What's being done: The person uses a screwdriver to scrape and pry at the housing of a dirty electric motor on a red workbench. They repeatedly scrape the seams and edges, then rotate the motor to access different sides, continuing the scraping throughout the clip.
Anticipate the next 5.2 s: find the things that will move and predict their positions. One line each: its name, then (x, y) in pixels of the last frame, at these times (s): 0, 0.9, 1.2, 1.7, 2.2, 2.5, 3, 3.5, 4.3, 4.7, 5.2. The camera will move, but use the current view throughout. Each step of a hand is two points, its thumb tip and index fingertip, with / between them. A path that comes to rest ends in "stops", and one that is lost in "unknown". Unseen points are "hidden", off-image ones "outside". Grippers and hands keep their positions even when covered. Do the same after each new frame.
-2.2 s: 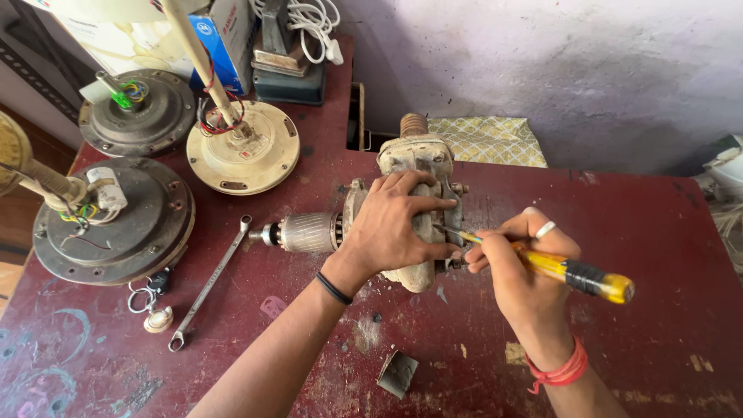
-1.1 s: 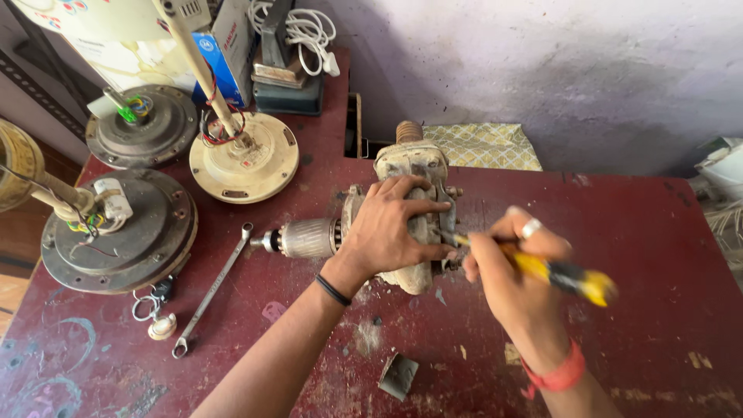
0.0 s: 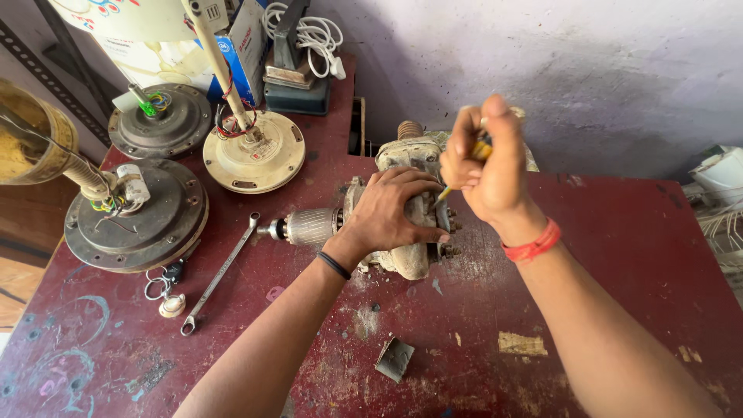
yellow and black screwdriver: (478, 151) (487, 158) (489, 158) (499, 158) (488, 165) (480, 172) (481, 177) (475, 178) (594, 251) (538, 329) (585, 328)
left hand: (447, 244)/(437, 188) (448, 246)/(441, 191) (450, 241)/(441, 189) (448, 242)/(440, 190) (446, 241)/(438, 190) (445, 242)/(438, 191) (447, 243)/(439, 190) (446, 241)/(441, 189) (425, 206)/(427, 171) (421, 189)/(429, 175) (404, 178)/(422, 167)
right hand: (510, 97)/(478, 152) (523, 96)/(485, 155) (527, 108)/(487, 165) (552, 107)/(504, 148) (542, 80)/(519, 125) (555, 79)/(532, 123) (560, 85)/(534, 131) (544, 91)/(522, 135) (727, 238)/(671, 264) (564, 293)/(561, 316) (554, 312)/(554, 329)

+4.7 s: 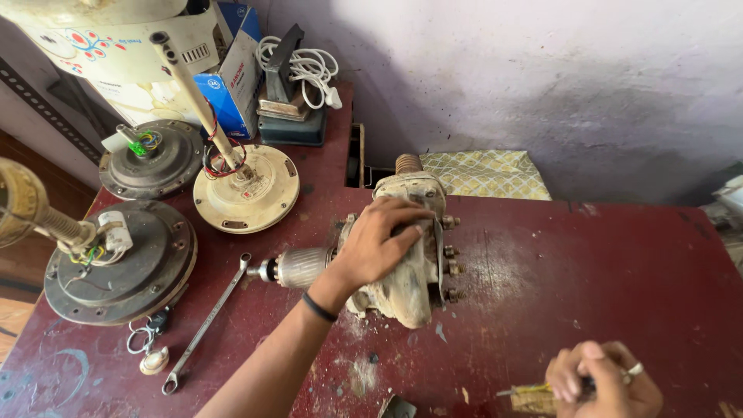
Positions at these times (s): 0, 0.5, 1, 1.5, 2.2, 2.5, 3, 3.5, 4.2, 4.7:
yellow and black screwdriver: (557, 387) (610, 375) (603, 368) (539, 349) (457, 312) (558, 329) (528, 287) (456, 131) (491, 166) (547, 298)
dirty electric pump motor: (397, 258) (403, 233) (401, 237) (398, 243) (397, 266) (397, 266) (396, 265) (400, 263) (409, 257) (392, 276)
left hand: (418, 229)/(428, 210) (399, 217)/(420, 202) (412, 231)/(416, 203) (428, 196)/(428, 182) (315, 283)/(317, 254) (310, 322)/(286, 278) (420, 286)/(391, 221) (434, 303)/(393, 230) (407, 314)/(400, 246) (368, 279)/(368, 239)
right hand: (586, 345)/(583, 373) (574, 355)/(575, 374) (561, 351)/(570, 377) (510, 331)/(500, 346) (443, 313)/(440, 300) (525, 314)/(535, 300) (509, 277)/(513, 287) (429, 140)/(448, 156) (474, 167)/(469, 182) (530, 293)/(521, 310)

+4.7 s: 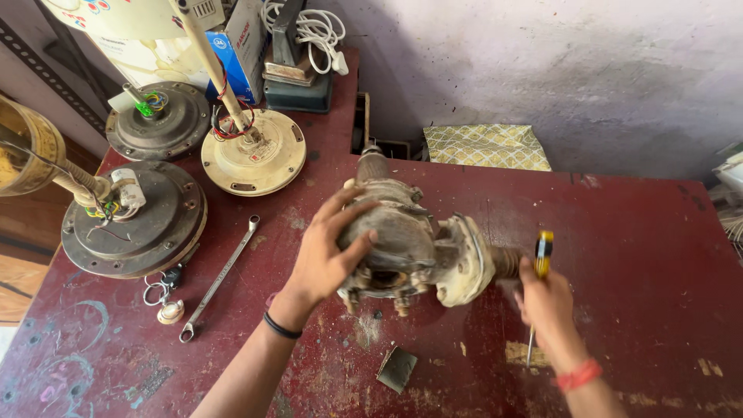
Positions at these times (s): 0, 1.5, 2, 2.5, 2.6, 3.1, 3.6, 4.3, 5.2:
yellow and black screwdriver: (541, 269) (454, 347) (459, 362) (411, 258) (406, 246) (534, 183) (469, 162) (474, 222) (484, 238)
dirty electric pump motor: (395, 242) (380, 224) (372, 226) (346, 209) (342, 210) (357, 198) (356, 184) (342, 204) (361, 207)
left hand: (374, 237)/(374, 202) (346, 179)/(345, 167) (323, 164)/(325, 172) (342, 323)/(350, 228) (385, 315)/(358, 212) (392, 198)/(378, 158) (395, 202)/(376, 164) (342, 218)/(340, 183) (406, 135)/(399, 106)
right hand: (526, 264)/(516, 280) (414, 364)/(437, 348) (409, 364)/(440, 349) (357, 271)/(395, 262) (355, 256)/(391, 249) (508, 174)/(500, 185) (455, 157)/(454, 172) (467, 225)/(469, 239) (474, 243)/(471, 253)

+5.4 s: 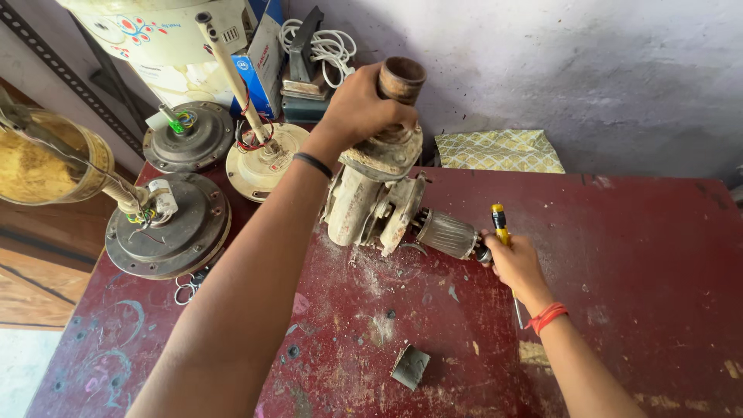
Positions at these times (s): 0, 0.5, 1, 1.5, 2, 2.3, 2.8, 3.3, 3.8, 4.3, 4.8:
yellow and black screwdriver: (503, 236) (504, 229) (507, 212) (511, 204) (512, 197) (510, 185) (504, 171) (510, 176) (509, 219) (509, 186) (514, 215)
dirty electric pump motor: (371, 200) (374, 184) (381, 167) (394, 158) (401, 156) (392, 163) (386, 173) (389, 164) (394, 172) (387, 182) (388, 187)
left hand: (411, 122)/(403, 89) (415, 89)/(388, 62) (424, 89)/(401, 77) (429, 84)/(407, 80) (431, 84)/(410, 79) (413, 86)/(392, 84) (389, 93)/(371, 96) (385, 90)/(374, 100) (410, 97)/(403, 100) (379, 104)/(371, 112) (391, 109)/(381, 112)
right hand: (486, 234)/(485, 255) (488, 221)/(497, 244) (495, 211)/(500, 231) (499, 202)/(500, 222) (501, 199)/(500, 215) (499, 189)/(498, 205) (494, 171)/(500, 187) (497, 178)/(501, 191) (497, 221)/(496, 237) (499, 192)/(501, 208) (502, 218)/(501, 235)

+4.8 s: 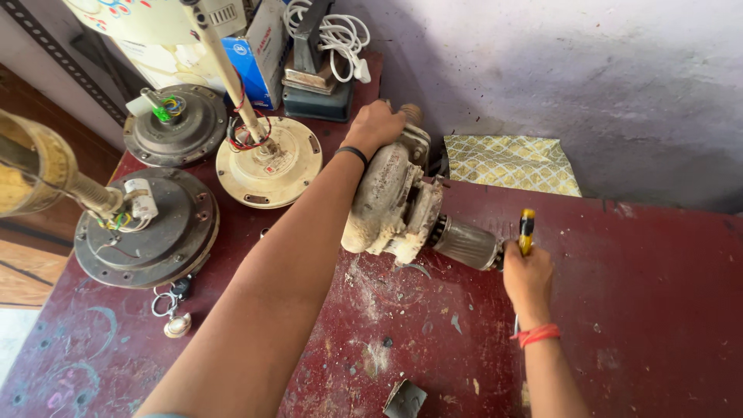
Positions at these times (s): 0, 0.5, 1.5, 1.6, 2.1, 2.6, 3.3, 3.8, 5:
yellow and black screwdriver: (525, 243) (523, 229) (393, 361) (399, 349) (398, 347) (500, 307) (415, 272) (413, 266) (416, 245)
dirty electric pump motor: (389, 200) (385, 208) (383, 210) (383, 213) (383, 207) (386, 209) (379, 212) stops
left hand: (399, 115)/(388, 115) (380, 117)/(367, 125) (367, 140)/(363, 139) (365, 141)/(363, 140) (362, 141)/(360, 138) (374, 150)/(386, 141) (388, 166)/(402, 169) stops
right hand: (511, 245)/(509, 263) (511, 224)/(512, 249) (411, 342)/(410, 323) (413, 337)/(410, 318) (395, 352)/(391, 357) (471, 280)/(460, 257) (401, 241)/(403, 223) (398, 239)/(400, 229) (399, 237)/(396, 221)

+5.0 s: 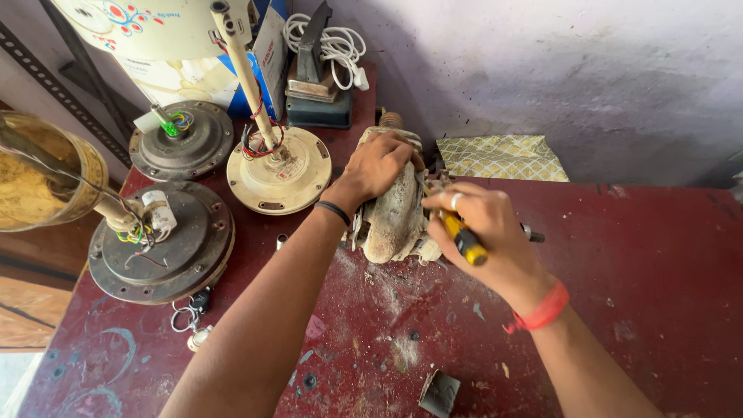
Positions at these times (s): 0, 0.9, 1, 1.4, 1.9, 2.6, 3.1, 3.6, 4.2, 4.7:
yellow and black screwdriver: (453, 226) (452, 224) (455, 222) (455, 209) (454, 220) (444, 217) (446, 289) (437, 296) (435, 296) (434, 246)
right hand: (436, 220)/(431, 206) (433, 214)/(429, 200) (430, 210)/(427, 199) (436, 212)/(429, 202) (432, 214)/(430, 199) (427, 217)/(423, 208) (422, 260)/(420, 246) (418, 276)/(421, 270) (414, 254)/(416, 248) (417, 240)/(416, 237)

